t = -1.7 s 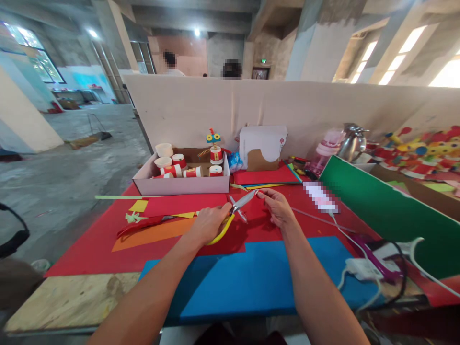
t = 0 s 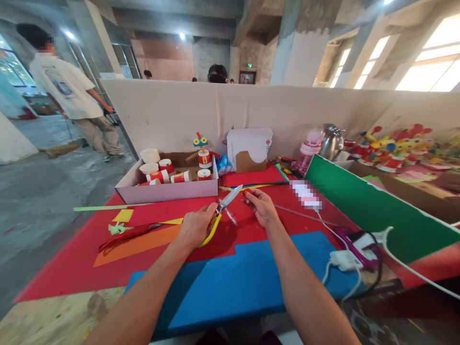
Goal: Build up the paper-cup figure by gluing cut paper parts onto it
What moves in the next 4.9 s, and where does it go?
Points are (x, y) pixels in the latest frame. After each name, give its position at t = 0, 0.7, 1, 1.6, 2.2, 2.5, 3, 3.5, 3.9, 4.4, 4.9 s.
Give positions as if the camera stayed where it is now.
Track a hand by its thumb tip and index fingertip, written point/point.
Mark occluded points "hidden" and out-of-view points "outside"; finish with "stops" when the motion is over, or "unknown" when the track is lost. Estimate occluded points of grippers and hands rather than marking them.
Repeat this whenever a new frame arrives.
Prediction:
scissors with red and yellow handles: (219, 208) (221, 208) (223, 210) (222, 211) (223, 211) (210, 200) (60, 268) (36, 300) (61, 292) (65, 290) (70, 287)
left hand: (214, 218)/(216, 211) (215, 218)/(217, 212) (216, 219)/(218, 214) (216, 219)/(217, 214) (215, 219)/(218, 214) (202, 211)/(207, 201) (54, 282)/(59, 266) (39, 299)/(21, 315) (65, 298)/(62, 306) unknown

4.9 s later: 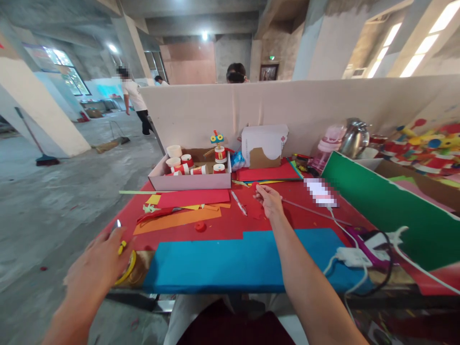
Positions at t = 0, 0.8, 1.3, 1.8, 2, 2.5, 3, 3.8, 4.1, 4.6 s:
scissors with red and yellow handles: (121, 247) (121, 247) (116, 246) (139, 200) (213, 187) (236, 195) stops
small red paper piece: (256, 190) (243, 195) (243, 193) (247, 189) (256, 186) (256, 183) (255, 185) stops
left hand: (131, 237)/(128, 233) (213, 192)/(215, 191) (118, 251)/(113, 261) (160, 216)/(148, 197) (215, 200)/(213, 187) (230, 204)/(234, 190) (231, 207)/(235, 194) stops
right hand: (255, 184)/(258, 189) (240, 192)/(245, 194) (241, 192)/(246, 192) (247, 187)/(252, 188) (256, 183)/(260, 185) (257, 182)/(259, 185) (252, 183)/(255, 183) stops

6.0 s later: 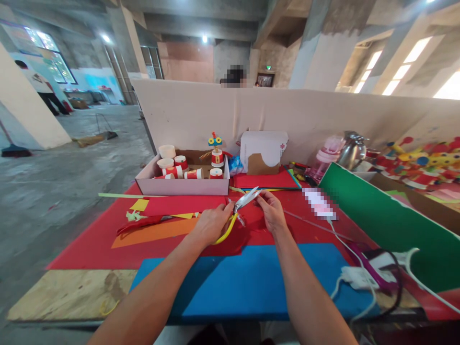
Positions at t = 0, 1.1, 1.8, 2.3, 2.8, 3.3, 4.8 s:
scissors with red and yellow handles: (236, 208) (235, 209) (235, 210) (235, 210) (234, 210) (234, 211) (113, 227)
left hand: (228, 217)/(233, 205) (228, 219)/(233, 207) (229, 219)/(233, 208) (227, 220)/(234, 208) (227, 218)/(232, 208) (227, 219)/(232, 209) (114, 236)/(108, 224)
right hand: (254, 194)/(255, 194) (252, 197)/(253, 197) (252, 196)/(253, 196) (252, 196)/(253, 197) (253, 197)/(253, 197) (253, 197)/(253, 195) (248, 197)/(246, 197)

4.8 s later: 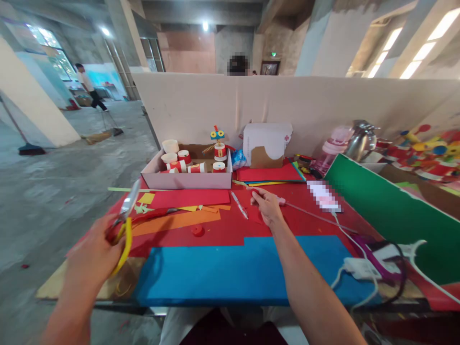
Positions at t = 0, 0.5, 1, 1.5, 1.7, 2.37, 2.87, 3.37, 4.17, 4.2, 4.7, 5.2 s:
scissors with red and yellow handles: (122, 218) (109, 240) (105, 242) (112, 239) (106, 244) (202, 202) stops
small red paper piece: (252, 193) (245, 196) (248, 196) (244, 195) (243, 197) (240, 198) (240, 194) (214, 180) (235, 199) (235, 199) (235, 204) (223, 190)
pink hot glue gun: (280, 201) (280, 201) (280, 201) (280, 201) (280, 201) (280, 201) (280, 201) (280, 201) (272, 197) (273, 198) (272, 192) (250, 198)
white pen: (239, 205) (239, 205) (239, 205) (239, 205) (239, 205) (239, 205) (237, 200) (235, 196) (226, 184) stops
left hand: (124, 227)/(118, 216) (126, 237)/(121, 241) (240, 201)/(238, 193) (122, 242)/(115, 233) (115, 248)/(104, 245) (190, 209)/(199, 204) (240, 196)/(239, 195) (213, 180)/(215, 182) (237, 197)/(233, 199) (238, 199)/(234, 201) (236, 202)/(231, 202) (225, 192)/(223, 193)
right hand: (250, 190)/(249, 189) (243, 193)/(246, 195) (248, 191)/(249, 195) (243, 192)/(245, 197) (242, 193)/(244, 198) (241, 195)/(243, 200) (240, 196)/(242, 200) (246, 209)/(247, 209) (268, 203)/(276, 208) (268, 205)/(277, 211) (274, 201)/(273, 206) (252, 207)/(256, 218)

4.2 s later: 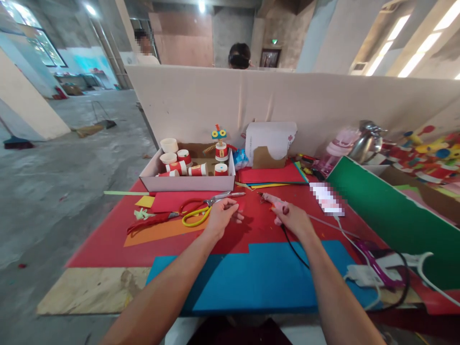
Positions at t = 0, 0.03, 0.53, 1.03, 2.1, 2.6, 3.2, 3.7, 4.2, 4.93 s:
small red paper piece: (239, 205) (240, 205) (239, 209) (227, 196) hidden hidden hidden hidden hidden hidden
pink hot glue gun: (277, 203) (277, 203) (279, 201) (259, 210) (268, 195) (272, 194) (301, 188) (308, 194) (309, 195) (303, 191)
paper-cup figure with yellow eyes: (221, 146) (221, 146) (221, 146) (221, 146) hidden (222, 146) (249, 175) (255, 183) (260, 184) (259, 182)
left hand: (241, 204)/(237, 205) (242, 205)/(238, 207) (240, 208)/(235, 208) (228, 198)/(226, 198) unknown
right hand: (272, 207)/(279, 212) (272, 209)/(280, 215) (279, 207)/(278, 212) (258, 217)/(261, 226) (266, 200)/(262, 207) (270, 197)/(267, 211) (297, 194)/(290, 200) (305, 199)/(296, 202) (305, 202)/(296, 206) (298, 197)/(293, 203)

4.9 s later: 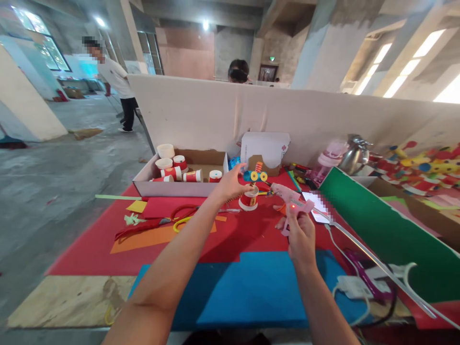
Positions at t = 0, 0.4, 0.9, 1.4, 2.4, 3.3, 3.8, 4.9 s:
small red paper piece: hidden hidden (236, 174) (234, 187) (230, 211) (235, 209) stops
pink hot glue gun: (292, 199) (290, 188) (291, 200) (270, 216) (267, 222) stops
left hand: (252, 188)/(248, 165) (258, 173)/(255, 163) (238, 178)/(240, 177) unknown
right hand: (288, 205)/(283, 211) (287, 193)/(283, 201) (288, 206)/(282, 210) (268, 224)/(268, 242) (265, 231)/(266, 245) (264, 231)/(260, 236) (264, 231)/(262, 238) (262, 232)/(263, 239)

